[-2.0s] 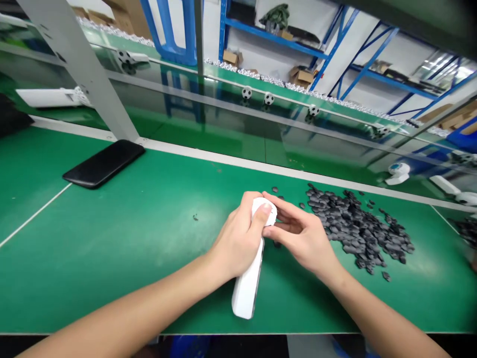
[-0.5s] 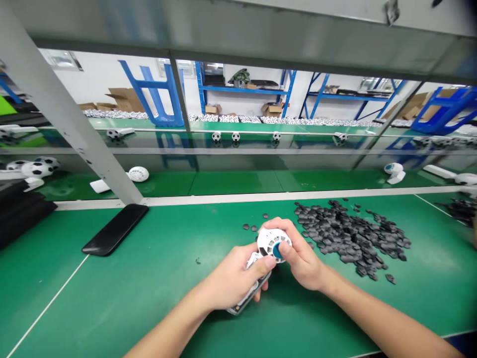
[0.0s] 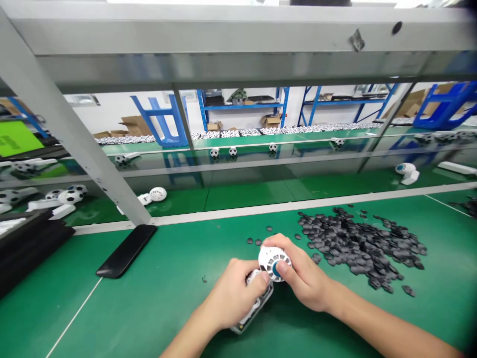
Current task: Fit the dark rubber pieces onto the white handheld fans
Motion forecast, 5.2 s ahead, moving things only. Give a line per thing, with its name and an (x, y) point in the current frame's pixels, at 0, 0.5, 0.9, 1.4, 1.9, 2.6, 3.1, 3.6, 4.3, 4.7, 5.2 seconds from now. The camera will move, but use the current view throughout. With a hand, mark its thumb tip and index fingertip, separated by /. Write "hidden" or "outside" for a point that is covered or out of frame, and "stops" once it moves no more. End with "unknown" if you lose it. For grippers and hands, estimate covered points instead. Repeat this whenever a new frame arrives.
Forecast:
white handheld fan with ball-shaped head: (262, 286) (261, 284) (280, 307) (259, 248) (263, 262) (273, 261) (277, 264) (276, 264) (257, 243) (244, 258) (223, 259)
left hand: (270, 272)/(266, 293) (267, 267)/(263, 291) (276, 271)/(272, 242) (233, 228)/(238, 228) (249, 274)/(250, 259) (258, 272)/(257, 258) (248, 246)/(256, 267) (246, 246)/(252, 268) (241, 237)/(238, 228) (218, 231)/(230, 220) (234, 240)/(232, 237)
right hand: (278, 264)/(265, 247) (279, 260)/(266, 245) (274, 251)/(266, 226) (270, 257)/(263, 237) (276, 260)/(271, 255) (282, 259)/(276, 245) (302, 239)/(277, 244) (309, 237)/(276, 233) (282, 234)/(271, 231) (271, 259)/(255, 259) (282, 233)/(278, 239)

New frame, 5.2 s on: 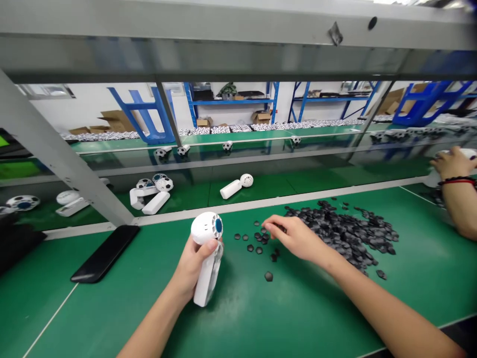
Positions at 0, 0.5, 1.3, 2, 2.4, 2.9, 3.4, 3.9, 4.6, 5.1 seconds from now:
white handheld fan with ball-shaped head: (208, 258) (213, 263) (212, 265) (211, 265) (212, 265) (214, 266) (214, 266) (211, 265) stops
left hand: (218, 238)/(217, 235) (226, 234)/(222, 234) (225, 233)/(219, 233) (224, 234)/(220, 234) (225, 234)/(221, 235) (229, 232)/(222, 230) (228, 231)/(223, 233) (226, 233)/(221, 230) (222, 234)/(218, 230) (220, 233)/(216, 230)
right hand: (268, 229)/(264, 234) (265, 231)/(259, 224) (245, 246)/(243, 226) (252, 255)/(247, 231) (265, 237)/(267, 219) (385, 214)/(378, 207) (348, 225)/(341, 216) (352, 216)/(352, 220) (256, 212)/(258, 219) (254, 210)/(251, 212)

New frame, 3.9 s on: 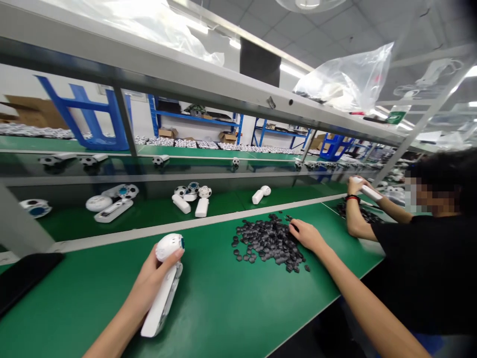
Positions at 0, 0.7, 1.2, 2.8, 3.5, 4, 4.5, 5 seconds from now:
white handheld fan with ball-shaped head: (164, 283) (163, 283) (162, 282) (164, 279) (175, 258) (175, 261) (156, 248) (165, 247)
left hand: (184, 247)/(178, 246) (179, 248)/(175, 247) (177, 248)/(172, 247) (157, 242)/(169, 243) (187, 265)/(181, 240) (193, 264)/(183, 246) (175, 254)/(160, 227) (180, 262)/(176, 238)
right hand: (290, 226)/(291, 229) (215, 226)/(216, 233) (214, 224)/(210, 227) (190, 256)/(184, 262) (184, 265)/(189, 271) (191, 256)/(193, 269) (193, 259)/(190, 257) (193, 256)/(190, 258)

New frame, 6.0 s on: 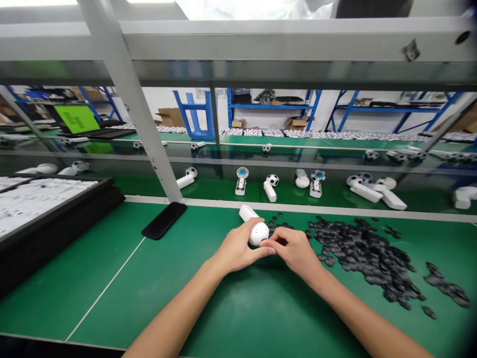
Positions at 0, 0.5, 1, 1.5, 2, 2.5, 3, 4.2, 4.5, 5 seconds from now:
white handheld fan with ball-shaped head: (255, 227) (253, 224) (238, 217) (241, 216) (250, 213) (248, 212) (251, 214) (246, 209) (245, 207) (246, 214)
left hand: (275, 251)/(265, 223) (262, 230)/(257, 218) (245, 213)/(245, 208) (255, 224)/(248, 213) (264, 245)/(268, 225) (263, 244)/(268, 226) (269, 251)/(271, 231) (255, 223)/(253, 211) (259, 230)/(245, 203) (264, 239)/(262, 222)
right hand: (263, 239)/(273, 250) (279, 227)/(276, 229) (270, 228)/(269, 232) (272, 225)/(269, 229) (268, 237)/(267, 241) (268, 237)/(265, 237) (263, 242)/(269, 245) (286, 237)/(283, 239) (276, 243)/(277, 244) (273, 231)/(272, 238)

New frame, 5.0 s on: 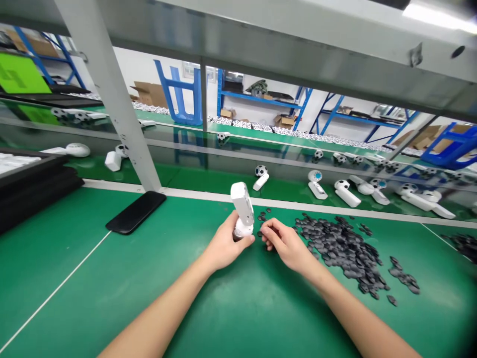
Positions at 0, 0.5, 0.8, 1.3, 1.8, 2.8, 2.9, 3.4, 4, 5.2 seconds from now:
white handheld fan with ball-shaped head: (243, 211) (254, 222) (246, 226) (231, 204) (232, 167) (253, 177) stops
small dark rubber piece: hidden hidden hidden hidden hidden hidden hidden (255, 238) (254, 240) (250, 248)
left hand: (254, 236)/(251, 218) (253, 247)/(260, 225) (258, 257)/(258, 228) (241, 220)/(236, 215) (227, 175)/(216, 176) (250, 230)/(254, 221) (263, 248)/(265, 239) (259, 244)/(260, 240) (252, 241)/(256, 239) (247, 245)/(250, 248)
right hand: (263, 228)/(261, 236) (254, 240)/(256, 243) (253, 242)/(267, 252) (293, 210)/(280, 220) (278, 220)/(277, 226) (273, 234)/(271, 235) (265, 239)/(262, 242) unknown

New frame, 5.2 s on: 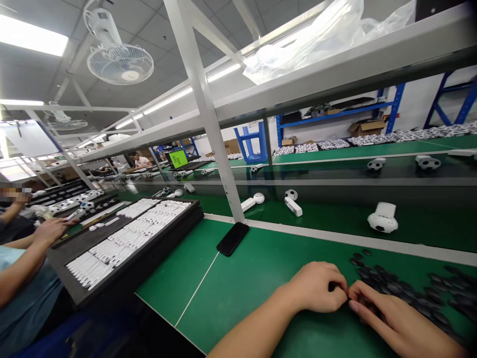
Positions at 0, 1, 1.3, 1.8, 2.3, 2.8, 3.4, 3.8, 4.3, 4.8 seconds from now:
white handheld fan with ball-shaped head: (252, 202) (272, 198) (276, 201) (319, 250) (349, 308) (344, 298) (338, 279) (342, 278) (344, 246) (359, 260)
small dark rubber piece: (348, 298) (336, 307) (345, 295) (361, 271) (349, 280) hidden hidden hidden hidden hidden
small dark rubber piece: hidden hidden hidden hidden hidden hidden hidden hidden (359, 264) (365, 274)
left hand: (342, 292)/(348, 299) (272, 202)/(266, 195) (278, 205)/(273, 201) (318, 230)/(304, 209) (361, 283)/(335, 256) (364, 277)/(343, 264) (333, 239)/(332, 247) (332, 237)/(338, 251) (346, 252)/(333, 234) (380, 296)/(348, 247)
right hand: (349, 301)/(357, 306) (352, 309)/(350, 314) unknown

